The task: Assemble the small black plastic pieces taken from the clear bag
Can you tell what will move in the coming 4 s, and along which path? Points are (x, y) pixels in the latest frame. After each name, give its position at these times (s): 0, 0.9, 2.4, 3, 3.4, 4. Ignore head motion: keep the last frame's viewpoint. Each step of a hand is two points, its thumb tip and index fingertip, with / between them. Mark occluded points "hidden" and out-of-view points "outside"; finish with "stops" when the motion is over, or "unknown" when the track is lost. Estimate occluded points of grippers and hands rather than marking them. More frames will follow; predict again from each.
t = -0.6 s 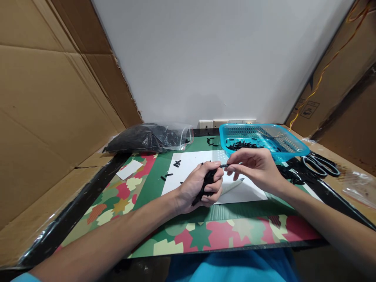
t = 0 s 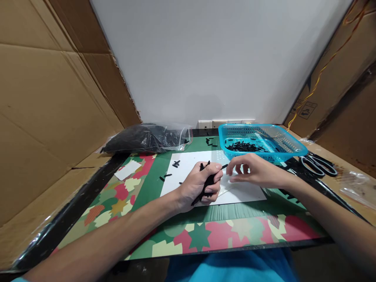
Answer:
bunch of small black plastic pieces: (206, 184) (198, 176) (204, 183) (203, 174) (205, 181) (204, 181)
long white stick in clear wrapper: (229, 187) (265, 155) (268, 172) (261, 193) (245, 208) (261, 179)
small black plastic piece: (224, 166) (208, 154) (220, 162) stops
left hand: (225, 163)/(215, 180) (208, 153)/(204, 169) (220, 162)/(213, 181) (223, 163)/(212, 185) (220, 160)/(214, 176) (221, 160)/(212, 179)
right hand: (227, 180)/(228, 179) (266, 170)/(270, 172) (234, 170)/(234, 170) (228, 175)/(234, 186) (226, 176)/(224, 179) (228, 170)/(234, 174)

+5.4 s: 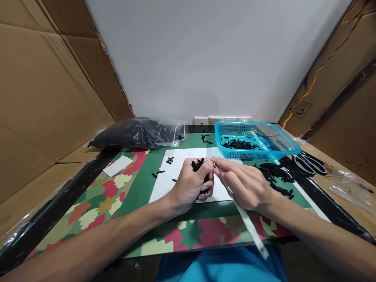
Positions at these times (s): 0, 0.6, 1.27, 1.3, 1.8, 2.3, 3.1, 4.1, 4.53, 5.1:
bunch of small black plastic pieces: (201, 174) (198, 180) (195, 179) (195, 179) (197, 177) stops
long white stick in clear wrapper: (242, 211) (254, 179) (211, 199) stops
left hand: (219, 160)/(211, 177) (217, 161)/(207, 179) (213, 161)/(203, 178) (213, 161)/(203, 178) (213, 158)/(204, 175) stops
right hand: (219, 175)/(216, 185) (223, 162)/(225, 166) (218, 168)/(212, 170) (219, 167)/(212, 165) (219, 164)/(215, 165) (220, 163)/(217, 171) (220, 164)/(217, 170) (220, 165)/(220, 175) (221, 165)/(221, 175) (221, 166)/(219, 168)

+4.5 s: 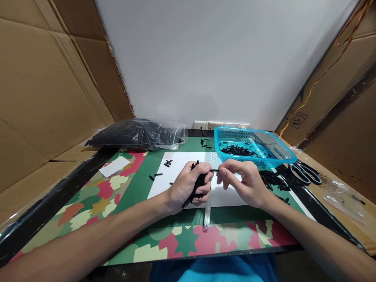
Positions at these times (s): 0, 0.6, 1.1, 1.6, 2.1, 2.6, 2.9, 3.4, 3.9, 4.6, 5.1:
bunch of small black plastic pieces: (197, 183) (198, 183) (196, 182) (192, 187) (190, 184) (195, 183) stops
small black plastic piece: hidden hidden hidden hidden (219, 165) (212, 167) (212, 168) (214, 167) stops
left hand: (214, 165)/(205, 182) (213, 164)/(205, 180) (213, 163)/(205, 179) (210, 170)/(199, 184) (209, 165)/(198, 180) (210, 164)/(203, 179) (210, 165)/(204, 179) (211, 164)/(205, 180) stops
right hand: (220, 171)/(219, 181) (220, 172)/(218, 174) (237, 153)/(233, 153) (214, 180)/(206, 180) (219, 170)/(219, 167) (214, 171)/(212, 168) (217, 171)/(216, 170) (218, 171)/(218, 172) (221, 169)/(220, 171) (220, 171)/(219, 175) (220, 170)/(220, 174)

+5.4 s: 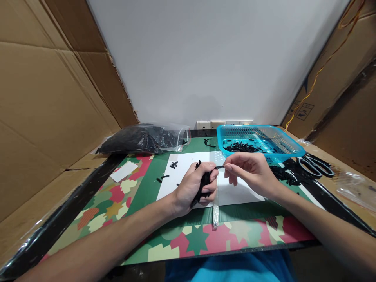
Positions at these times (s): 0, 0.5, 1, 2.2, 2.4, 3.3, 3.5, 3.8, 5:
small black plastic piece: hidden hidden hidden (216, 174) (219, 169) stops
right hand: (225, 169)/(224, 172) (223, 169)/(224, 174) (224, 163)/(226, 170) (221, 175)/(218, 178) (224, 168)/(223, 171) (224, 168)/(224, 173) (224, 168)/(223, 172) (224, 168)/(224, 170) (223, 172)/(223, 175)

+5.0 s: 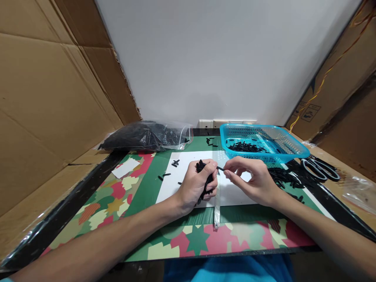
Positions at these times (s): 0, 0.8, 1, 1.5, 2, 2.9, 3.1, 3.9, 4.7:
left hand: (222, 160)/(214, 177) (227, 164)/(213, 181) (227, 166)/(214, 181) (225, 164)/(213, 181) stops
right hand: (226, 172)/(225, 175) (225, 173)/(224, 184) (224, 175)/(224, 184) (230, 175)/(228, 184) (228, 174)/(228, 180) (226, 172)/(227, 181) (227, 172)/(227, 175) (226, 170)/(226, 177) (227, 169)/(227, 180)

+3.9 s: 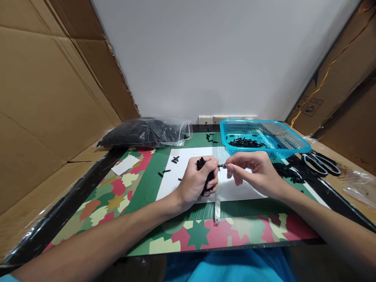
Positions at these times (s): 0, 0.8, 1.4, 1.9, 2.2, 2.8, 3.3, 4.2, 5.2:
bunch of small black plastic pieces: (207, 175) (207, 175) (207, 174) (206, 174) (207, 171) (215, 179) (210, 177) (206, 177) (206, 178)
left hand: (223, 160)/(214, 175) (223, 159)/(215, 176) (223, 159)/(213, 175) (223, 158)/(214, 174) (229, 168)/(215, 180) (233, 179)/(221, 188) (226, 165)/(219, 180) (223, 159)/(214, 175) (222, 160)/(215, 175)
right hand: (226, 166)/(226, 173) (227, 165)/(227, 175) (227, 167)/(226, 173) (230, 162)/(228, 163) (251, 135)/(246, 135) (225, 166)/(223, 170) (231, 161)/(232, 166) (224, 169)/(222, 165) (224, 169)/(225, 167)

